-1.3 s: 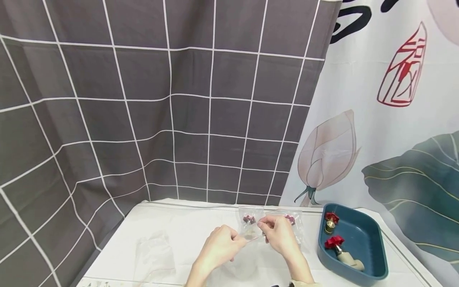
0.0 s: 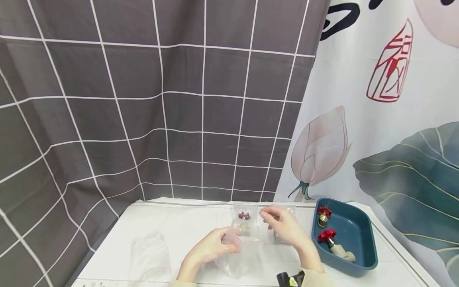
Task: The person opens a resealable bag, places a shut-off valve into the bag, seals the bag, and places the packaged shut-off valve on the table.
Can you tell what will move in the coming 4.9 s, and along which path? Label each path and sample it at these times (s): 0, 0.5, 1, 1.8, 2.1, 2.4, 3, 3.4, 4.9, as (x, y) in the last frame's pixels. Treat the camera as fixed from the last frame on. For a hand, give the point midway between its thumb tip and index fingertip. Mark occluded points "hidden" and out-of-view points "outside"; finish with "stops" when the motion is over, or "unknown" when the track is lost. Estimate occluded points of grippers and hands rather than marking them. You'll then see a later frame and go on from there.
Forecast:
beige shut-off valve with red handwheel: (336, 247) (336, 247) (336, 247) (334, 246) (334, 246) (332, 244) (333, 240) (332, 231) (261, 224)
right hand: (264, 215) (308, 208) (328, 217) unknown

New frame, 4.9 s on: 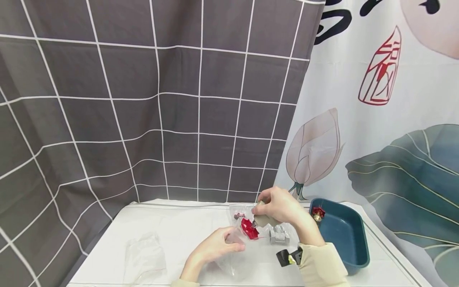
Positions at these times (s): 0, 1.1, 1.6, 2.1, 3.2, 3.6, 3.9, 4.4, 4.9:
clear resealable plastic bag: (237, 257) (241, 255) (245, 257) (243, 250) stops
beige shut-off valve with red handwheel: (259, 223) (243, 228) (245, 234) (245, 252) stops
left hand: (247, 245) (250, 238) (252, 238) (250, 231) (233, 231) stops
right hand: (258, 211) (237, 220) (238, 226) (250, 220) (255, 233) (242, 234) (240, 234) (237, 235) (235, 232)

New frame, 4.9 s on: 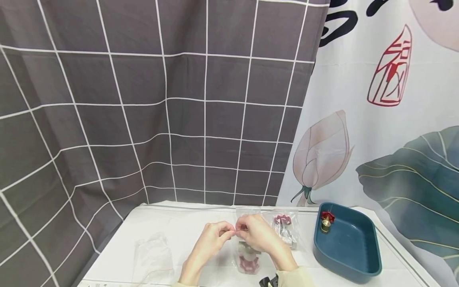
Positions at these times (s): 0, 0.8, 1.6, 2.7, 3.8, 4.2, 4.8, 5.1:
right hand: (240, 235) (246, 237) (251, 240) (250, 240) (254, 243) (253, 241) (250, 240) (255, 244)

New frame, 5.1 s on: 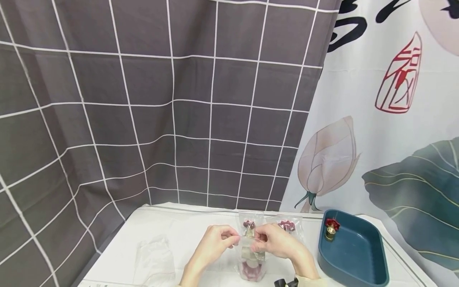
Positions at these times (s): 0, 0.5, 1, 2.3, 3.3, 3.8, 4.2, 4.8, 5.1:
right hand: (258, 249) (261, 249) (268, 250) (265, 246) (265, 247) (263, 247) (269, 248) (274, 249) (275, 248)

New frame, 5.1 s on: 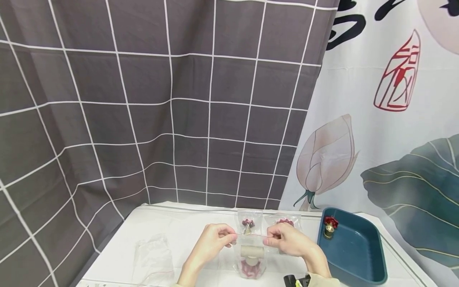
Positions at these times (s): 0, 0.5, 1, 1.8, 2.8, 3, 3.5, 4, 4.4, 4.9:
clear resealable plastic bag: (251, 257) (251, 256) (251, 255) (232, 221) (221, 226) (221, 226) (219, 226) stops
beige shut-off valve with red handwheel: (251, 259) (250, 259) (252, 256) (231, 225) (220, 226) stops
left hand: (239, 238) (240, 236) (249, 259) (229, 220) (217, 222) (214, 223) (199, 219) (164, 229) (160, 236) (172, 261)
right hand: (274, 246) (271, 246) (262, 254) (240, 223) (227, 223) (226, 226) (229, 226) (228, 219) (215, 225) (205, 238)

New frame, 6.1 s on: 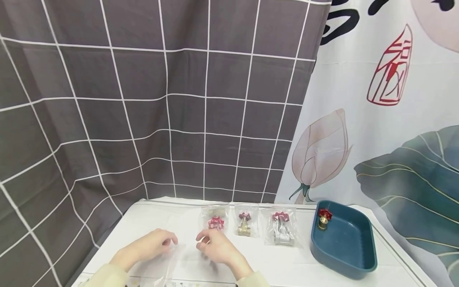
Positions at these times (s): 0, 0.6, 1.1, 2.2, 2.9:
clear resealable plastic bag: (159, 265) (185, 255) (209, 237) (240, 247) (244, 246)
left hand: (175, 249) (195, 237) (212, 218) (233, 239) (242, 230)
right hand: (199, 245) (206, 247) (224, 240) (260, 232) (261, 232)

